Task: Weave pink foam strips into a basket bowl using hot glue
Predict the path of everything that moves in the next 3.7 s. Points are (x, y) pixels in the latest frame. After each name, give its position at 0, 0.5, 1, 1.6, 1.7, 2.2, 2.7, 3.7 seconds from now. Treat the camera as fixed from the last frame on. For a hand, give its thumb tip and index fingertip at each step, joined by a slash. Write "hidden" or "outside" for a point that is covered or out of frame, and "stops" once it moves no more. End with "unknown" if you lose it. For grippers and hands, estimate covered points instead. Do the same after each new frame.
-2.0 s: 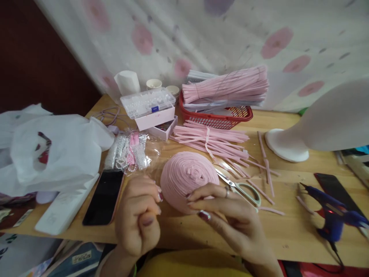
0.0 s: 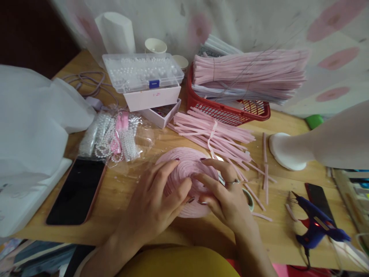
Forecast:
left hand: (181, 190)/(189, 179) (180, 191)/(188, 179) (180, 188)/(187, 179) (181, 200)/(180, 201) (182, 196)/(179, 202) (183, 191)/(184, 196) (156, 203)/(156, 214) (44, 188)/(72, 219)
right hand: (201, 198)/(192, 174) (197, 191)/(191, 175) (198, 190)/(193, 173) (214, 185)/(212, 172) (220, 192)/(220, 172) (194, 204)/(192, 174) (243, 202)/(257, 184) (259, 232)/(227, 216)

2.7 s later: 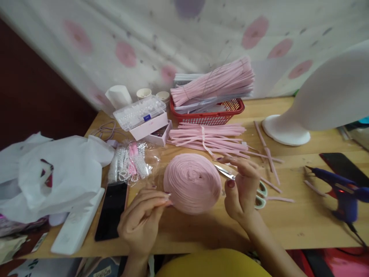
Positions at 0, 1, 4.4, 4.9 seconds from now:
short pink foam strip: (280, 199) (280, 199) (296, 206) (258, 190)
left hand: (166, 197)/(166, 204) (100, 190)/(114, 214) unknown
right hand: (229, 179)/(230, 161) (247, 198)/(226, 197) (309, 211)/(309, 217) (269, 193)/(265, 193)

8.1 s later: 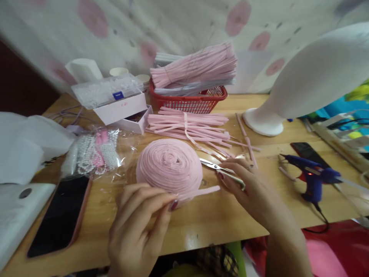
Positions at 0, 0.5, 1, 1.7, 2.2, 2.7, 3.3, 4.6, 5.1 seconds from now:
white-handled scissors: (224, 172) (237, 184) (244, 216) (237, 209) (232, 175) stops
short pink foam strip: (199, 192) (206, 190) (229, 185) (208, 169) stops
tiny pink foam piece: hidden hidden hidden (227, 195) (212, 192) (206, 202) (211, 221) (205, 220) (201, 213)
left hand: (165, 200)/(172, 201) (180, 208)/(184, 218) (214, 196)/(227, 200) (215, 194)/(228, 197) (205, 200)/(212, 203) (201, 212)/(211, 210) (208, 222)/(216, 218) (203, 219)/(206, 218) (195, 212)/(201, 209)
right hand: (223, 177)/(218, 173) (245, 194)/(247, 195) outside/(231, 210) (241, 234)/(240, 208) (238, 181)/(235, 182) (212, 204)/(209, 211) (214, 227)/(211, 223) (206, 222)/(206, 224) (202, 216)/(198, 218)

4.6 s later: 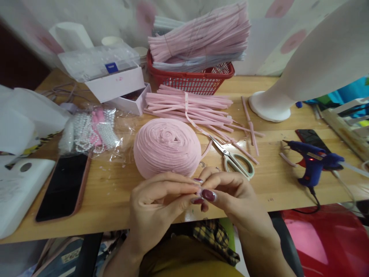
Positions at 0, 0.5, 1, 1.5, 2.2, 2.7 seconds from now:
tiny pink foam piece: (200, 193) (196, 186) (179, 140) (185, 138) hidden hidden
left hand: (198, 193)/(201, 191) (191, 186)/(196, 182) (157, 170)/(166, 164) (161, 172)/(170, 167) (159, 171)/(169, 167) (159, 170)/(168, 167)
right hand: (201, 195)/(201, 196) (197, 189)/(193, 191) (186, 139)/(185, 144) (188, 140)/(188, 137) (188, 150)/(179, 143) (189, 151)/(181, 145)

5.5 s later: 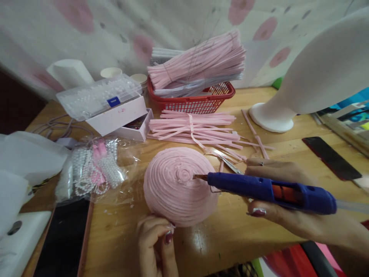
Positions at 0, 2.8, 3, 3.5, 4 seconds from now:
tiny pink foam piece: (172, 228) hidden (179, 251) (172, 228) (175, 231)

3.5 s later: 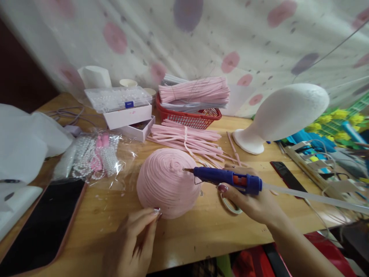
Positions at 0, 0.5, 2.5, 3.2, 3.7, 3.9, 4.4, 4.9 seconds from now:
blue hot glue gun: (227, 179) (228, 180) (271, 179) stops
tiny pink foam piece: (159, 211) (162, 212) hidden (195, 207) (199, 182) (191, 170) (188, 169) (186, 171)
right hand: (213, 185)/(225, 193) (212, 186)/(224, 193) (271, 207)/(278, 217) (207, 218)/(197, 211) (208, 187)/(201, 185) (198, 172)/(193, 172) (196, 172)/(188, 170) (196, 176)/(186, 172)

